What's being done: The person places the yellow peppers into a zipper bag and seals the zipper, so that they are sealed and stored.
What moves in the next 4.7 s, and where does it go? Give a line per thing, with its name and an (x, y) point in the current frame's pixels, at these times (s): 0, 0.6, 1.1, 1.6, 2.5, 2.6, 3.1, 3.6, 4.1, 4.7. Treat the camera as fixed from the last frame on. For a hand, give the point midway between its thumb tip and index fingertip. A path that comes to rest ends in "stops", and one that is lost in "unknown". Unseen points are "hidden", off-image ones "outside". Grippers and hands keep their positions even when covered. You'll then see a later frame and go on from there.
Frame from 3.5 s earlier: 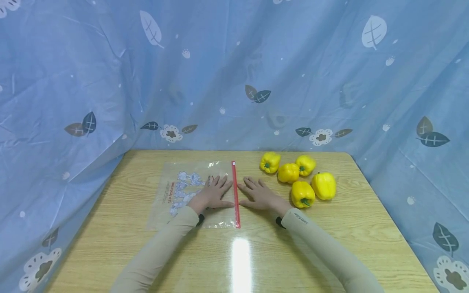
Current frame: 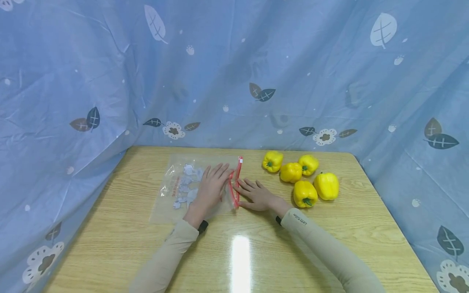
yellow bell pepper: (305, 194) (305, 194) (305, 194) (305, 194) (305, 194) (305, 194) (305, 194) (305, 194) (302, 195) (291, 191)

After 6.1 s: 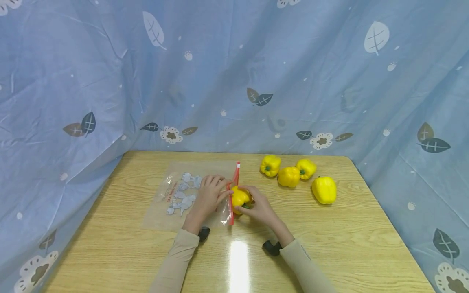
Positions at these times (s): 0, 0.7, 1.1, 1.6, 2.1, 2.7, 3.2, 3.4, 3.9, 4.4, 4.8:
yellow bell pepper: (240, 199) (236, 201) (235, 202) (229, 203) (224, 204) stops
right hand: (238, 198) (242, 201) (245, 202) (237, 203) (233, 205) (236, 204) (252, 196) (260, 192) (287, 182) (314, 183) (329, 187)

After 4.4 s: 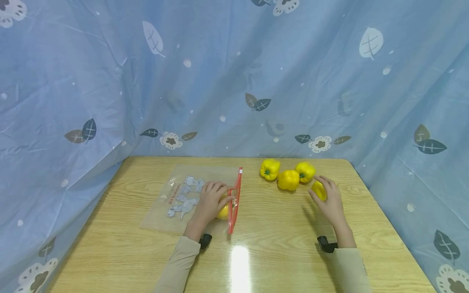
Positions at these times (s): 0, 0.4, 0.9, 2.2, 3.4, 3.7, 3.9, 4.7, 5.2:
large yellow bell pepper: (322, 191) (323, 193) (324, 192) (303, 182) (250, 194) (245, 195) (244, 195) (235, 196) (230, 192)
right hand: (314, 185) (328, 190) (331, 193) (310, 184) (254, 196) (249, 197) (248, 196) (240, 196) (241, 193)

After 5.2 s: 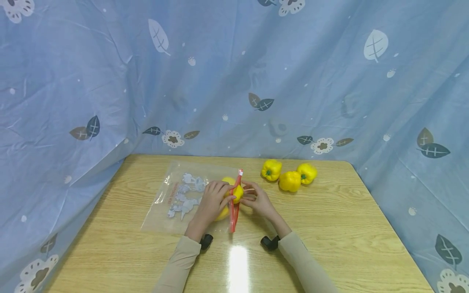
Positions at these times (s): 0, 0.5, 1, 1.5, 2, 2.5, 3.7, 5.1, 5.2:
yellow bell pepper: (307, 173) (307, 173) (307, 173) (307, 173) (307, 173) (307, 173) (307, 173) (319, 170) (319, 170)
right hand: (243, 192) (240, 189) (242, 191) (259, 190) (282, 187) (304, 178) (312, 172) (327, 170) (327, 170)

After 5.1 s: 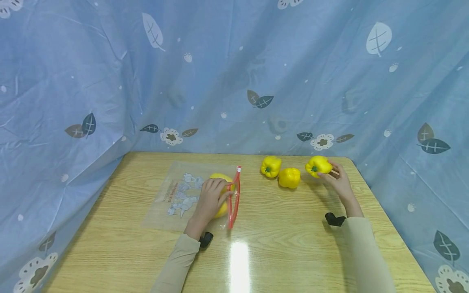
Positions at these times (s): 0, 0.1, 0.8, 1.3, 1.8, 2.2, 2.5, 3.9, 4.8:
yellow bell pepper: (319, 167) (319, 167) (314, 164) (294, 171) (271, 182) (256, 192) (248, 198) (231, 207) (226, 206)
right hand: (327, 167) (327, 166) (321, 166) (301, 173) (276, 185) (261, 195) (253, 201) (239, 206) (239, 207)

